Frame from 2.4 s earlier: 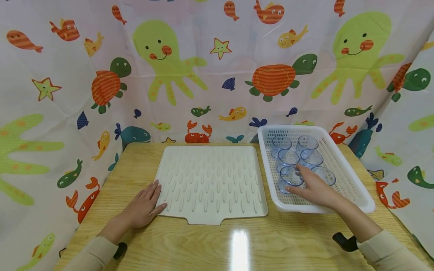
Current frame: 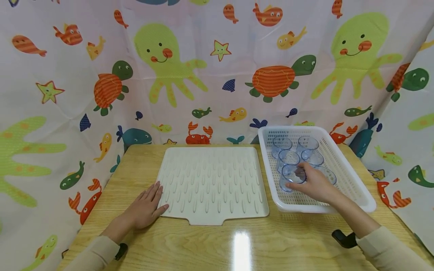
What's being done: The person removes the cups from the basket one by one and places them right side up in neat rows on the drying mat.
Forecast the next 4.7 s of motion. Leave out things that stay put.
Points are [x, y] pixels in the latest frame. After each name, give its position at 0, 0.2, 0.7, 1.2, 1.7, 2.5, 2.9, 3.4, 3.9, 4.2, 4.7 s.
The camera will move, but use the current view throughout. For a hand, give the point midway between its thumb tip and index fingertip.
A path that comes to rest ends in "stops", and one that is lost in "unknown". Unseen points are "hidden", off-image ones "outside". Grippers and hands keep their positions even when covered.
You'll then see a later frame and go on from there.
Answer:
clear blue cup: [292, 178] [293, 177] [294, 174] [293, 171] [291, 170] [286, 166] [284, 164] [277, 163] [270, 163] [267, 162] [260, 161]
right hand: [291, 175] [293, 174] [294, 170] [293, 167] [291, 166] [286, 162] [284, 161] [277, 160] [269, 160] [267, 160] [260, 158]

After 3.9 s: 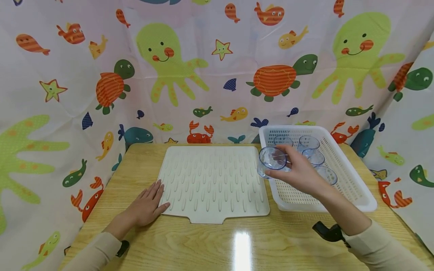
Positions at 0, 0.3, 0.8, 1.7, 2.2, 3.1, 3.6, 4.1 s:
clear blue cup: [271, 162] [268, 161] [261, 160] [247, 161] [238, 164] [221, 173] [213, 173] [206, 169]
right hand: [270, 159] [267, 159] [261, 157] [247, 158] [237, 162] [221, 171] [213, 171] [205, 166]

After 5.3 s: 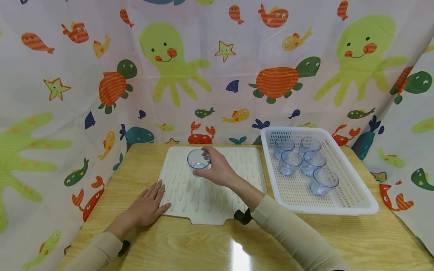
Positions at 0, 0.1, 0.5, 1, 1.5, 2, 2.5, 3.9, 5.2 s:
clear blue cup: [198, 161] [197, 160] [193, 155] [192, 153] stops
right hand: [199, 160] [198, 158] [194, 152] [194, 150] [192, 148] [190, 149] [192, 149] [204, 160] [221, 171]

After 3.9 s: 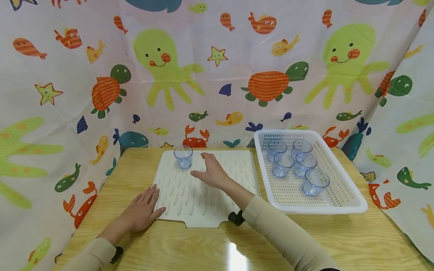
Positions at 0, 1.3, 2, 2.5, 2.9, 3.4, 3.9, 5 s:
right hand: [198, 162] [215, 173] [235, 181] [255, 182] [274, 179] [302, 173] [317, 174] [320, 179]

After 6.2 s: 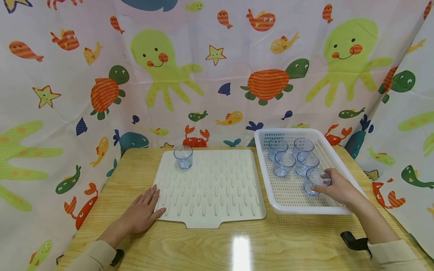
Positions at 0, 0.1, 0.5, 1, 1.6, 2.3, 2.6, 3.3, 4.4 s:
clear blue cup: [316, 181] [316, 181] [316, 181] [316, 181] [316, 177] [317, 174] [316, 173] [314, 173] [309, 170]
right hand: [317, 178] [317, 178] [317, 178] [317, 177] [316, 173] [317, 169] [316, 168] [315, 168] [310, 165]

